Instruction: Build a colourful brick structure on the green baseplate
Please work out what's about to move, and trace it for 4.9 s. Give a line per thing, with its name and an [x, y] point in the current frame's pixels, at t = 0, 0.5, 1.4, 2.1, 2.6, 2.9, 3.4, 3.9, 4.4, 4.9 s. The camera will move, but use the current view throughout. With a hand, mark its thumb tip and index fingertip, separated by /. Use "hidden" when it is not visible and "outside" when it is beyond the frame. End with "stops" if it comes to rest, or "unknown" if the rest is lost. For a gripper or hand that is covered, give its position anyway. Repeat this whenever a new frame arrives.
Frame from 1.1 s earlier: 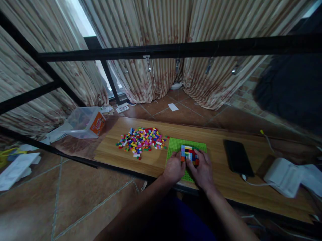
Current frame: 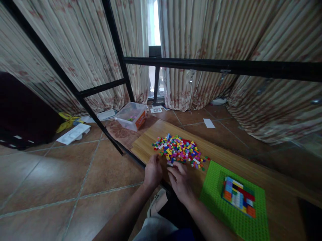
red toy brick: hidden hidden hidden hidden hidden [184, 140] [200, 160] [231, 197] [236, 194] [235, 194]
left hand: [158, 162]/[160, 155] [161, 149]/[161, 143] [163, 136]/[162, 132] [167, 142]/[167, 139] [168, 148]/[167, 143] [169, 148]/[168, 144] [169, 147]/[168, 143] [170, 147]/[169, 144] stops
right hand: [171, 172]/[167, 169] [181, 166]/[176, 163] [196, 141]/[195, 138] [194, 145]/[189, 145] [187, 144]/[185, 140] [183, 142]/[182, 139] [185, 148]/[185, 145] [227, 201]/[226, 194] [232, 197]/[232, 195] [234, 198]/[233, 191]

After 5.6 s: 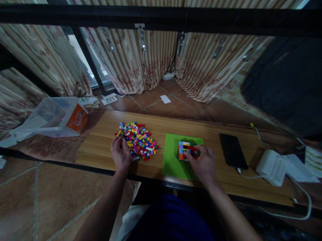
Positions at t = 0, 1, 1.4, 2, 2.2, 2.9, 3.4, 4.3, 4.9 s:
light blue toy brick: hidden hidden hidden hidden hidden hidden hidden [153, 147] [167, 159]
left hand: [125, 141]/[124, 138] [124, 142]/[125, 138] [124, 142]/[125, 138] [125, 142]/[125, 138] [125, 142]/[125, 138] [125, 142]/[126, 139] [126, 142]/[126, 139] [124, 141]/[124, 138] [168, 161]/[167, 158]
right hand: [186, 152]/[193, 148] [169, 158]/[166, 155] [163, 150]/[159, 147] [155, 145]/[155, 146] [156, 145]/[155, 146] [152, 137]/[150, 138] [150, 136]/[149, 137] [154, 147]/[151, 145] [169, 164]/[164, 160]

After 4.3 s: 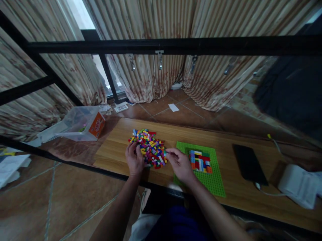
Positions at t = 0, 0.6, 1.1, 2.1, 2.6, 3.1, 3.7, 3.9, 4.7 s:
light blue toy brick: [166, 154] [181, 166] [194, 185] [207, 161] [206, 161] [206, 161] [204, 161] [206, 161] [201, 160]
left hand: [138, 147]/[138, 144] [182, 168]/[180, 165] [195, 186]/[190, 192] [162, 156]/[163, 155] [171, 159]/[173, 157] [188, 170]/[191, 164] [186, 170]/[190, 166] stops
right hand: [167, 154]/[164, 152] [183, 172]/[178, 167] [196, 192]/[190, 188] [209, 162]/[206, 161] [210, 162]/[206, 163] [208, 163]/[204, 160] [207, 163]/[203, 160] [211, 162]/[206, 160] [205, 157]/[209, 153]

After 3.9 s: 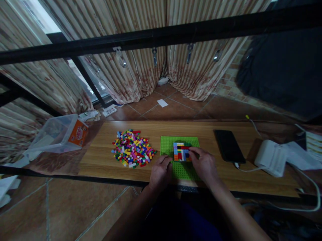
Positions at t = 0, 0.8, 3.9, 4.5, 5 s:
yellow toy brick: hidden hidden hidden [171, 158] [178, 171]
green toy brick: hidden hidden hidden [167, 161] [176, 173]
left hand: [170, 164]/[174, 160] [170, 164]/[174, 161] [180, 174]/[182, 174] [161, 160]/[165, 161] [178, 176]/[177, 178]
right hand: [191, 151]/[188, 150] [186, 148]/[191, 143] [128, 153]/[129, 155] [170, 162]/[172, 163] [181, 176]/[181, 176]

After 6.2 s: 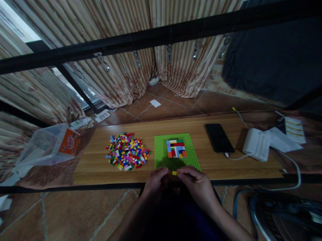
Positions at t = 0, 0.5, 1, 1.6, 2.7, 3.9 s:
yellow toy brick: [175, 173] [181, 152] stops
left hand: [169, 168]/[168, 175] [153, 159]/[152, 160] [154, 161]/[153, 164] [155, 162]/[153, 164] [147, 163]/[148, 164] [127, 152]/[132, 148]
right hand: [179, 174]/[177, 173] [185, 154]/[182, 153] [179, 157]/[178, 156] [184, 157]/[181, 152] [186, 158]/[184, 151] [144, 161]/[143, 160]

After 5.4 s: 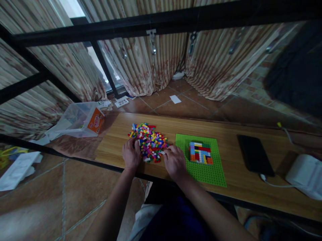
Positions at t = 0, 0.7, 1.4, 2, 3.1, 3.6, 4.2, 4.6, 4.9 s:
white toy brick: [163, 153] [164, 152] [199, 159] [209, 157] [209, 156] [209, 156] [207, 159] stops
left hand: [137, 142]/[137, 139] [140, 144]/[136, 137] [144, 145]/[140, 139] [145, 144]/[141, 140] [144, 144]/[141, 141] [144, 144]/[141, 141] [142, 143]/[140, 142] [140, 143]/[139, 143] [137, 142]/[138, 141]
right hand: [165, 153]/[163, 155] [169, 153]/[166, 156] [203, 163]/[199, 158] [211, 162]/[209, 158] [211, 154]/[211, 152] [210, 155]/[208, 152] [214, 164]/[208, 160] [171, 178]/[168, 177] [164, 168]/[161, 167]

